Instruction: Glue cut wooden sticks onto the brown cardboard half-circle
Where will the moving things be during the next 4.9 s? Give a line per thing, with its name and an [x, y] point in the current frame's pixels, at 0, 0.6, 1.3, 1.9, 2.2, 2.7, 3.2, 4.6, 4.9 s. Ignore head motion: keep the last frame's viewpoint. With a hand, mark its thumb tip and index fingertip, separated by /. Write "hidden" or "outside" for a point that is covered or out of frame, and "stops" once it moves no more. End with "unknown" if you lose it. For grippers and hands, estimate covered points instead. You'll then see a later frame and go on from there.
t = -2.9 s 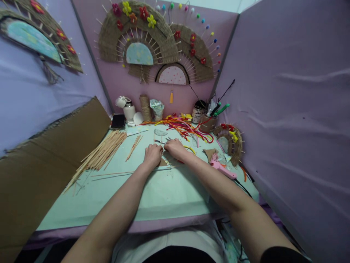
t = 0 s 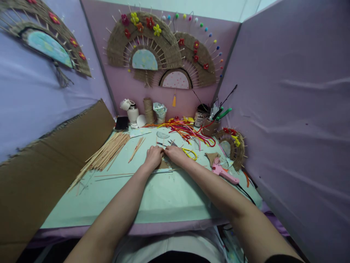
left hand: [162, 152]/[163, 153] [162, 152]/[163, 153] [160, 152]/[161, 153] [161, 161]/[160, 154] stops

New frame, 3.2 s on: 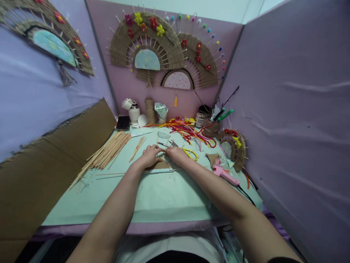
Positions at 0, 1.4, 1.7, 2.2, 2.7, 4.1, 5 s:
short wooden stick: [164, 148] [163, 146] [163, 145] [162, 145] [157, 143] stops
left hand: [161, 159]/[165, 151] [161, 159]/[164, 153] [162, 159]/[165, 153] [159, 156]/[163, 156] [158, 155]/[163, 156] [163, 151]/[166, 148] [159, 159]/[164, 153]
right hand: [166, 154]/[166, 154] [166, 153]/[166, 154] [166, 153]/[166, 154] [166, 154]/[166, 155] [165, 154]/[165, 154] [161, 142]/[163, 141] [162, 147]/[164, 147]

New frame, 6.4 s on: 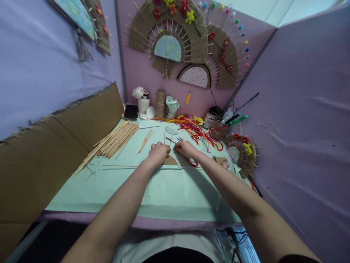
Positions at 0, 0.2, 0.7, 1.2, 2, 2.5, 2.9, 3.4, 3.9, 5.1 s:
right hand: [176, 150]/[173, 150] [176, 149]/[174, 150] [173, 148]/[171, 148] [173, 148]/[172, 149] [173, 148]/[172, 148] [173, 148]/[172, 148] [173, 148]/[171, 148] [173, 148]/[171, 148] [173, 148]/[171, 148] [185, 141]/[182, 142]

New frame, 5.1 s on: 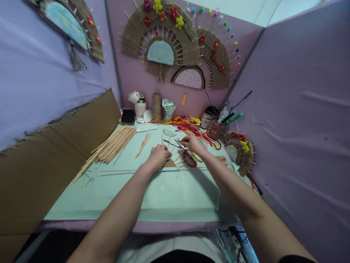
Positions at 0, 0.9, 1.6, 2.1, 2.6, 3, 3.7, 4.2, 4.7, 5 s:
left hand: [169, 158]/[171, 157] [166, 152]/[169, 150] [166, 151]/[169, 150] [166, 152]/[168, 150] [166, 152]/[169, 151] [166, 152]/[169, 151] [170, 153]/[172, 155] [170, 154]/[172, 154] [171, 157]/[173, 158] [171, 158]/[173, 159]
right hand: [182, 143]/[180, 143] [179, 155]/[178, 157] [175, 153]/[174, 154] [175, 152]/[174, 154] [176, 152]/[175, 154] [190, 141]/[187, 142] [193, 154]/[191, 156] [188, 150]/[188, 153] stops

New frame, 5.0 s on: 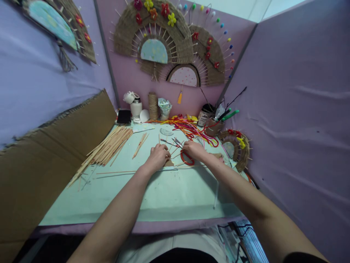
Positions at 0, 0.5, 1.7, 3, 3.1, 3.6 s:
pink hot glue gun: [218, 165] [218, 165] [218, 165] [243, 169] stops
right hand: [184, 149]/[183, 151] [194, 144]/[192, 145] [191, 155]/[190, 156] [230, 166]/[226, 167] [227, 166]/[224, 167] [225, 167]/[221, 167]

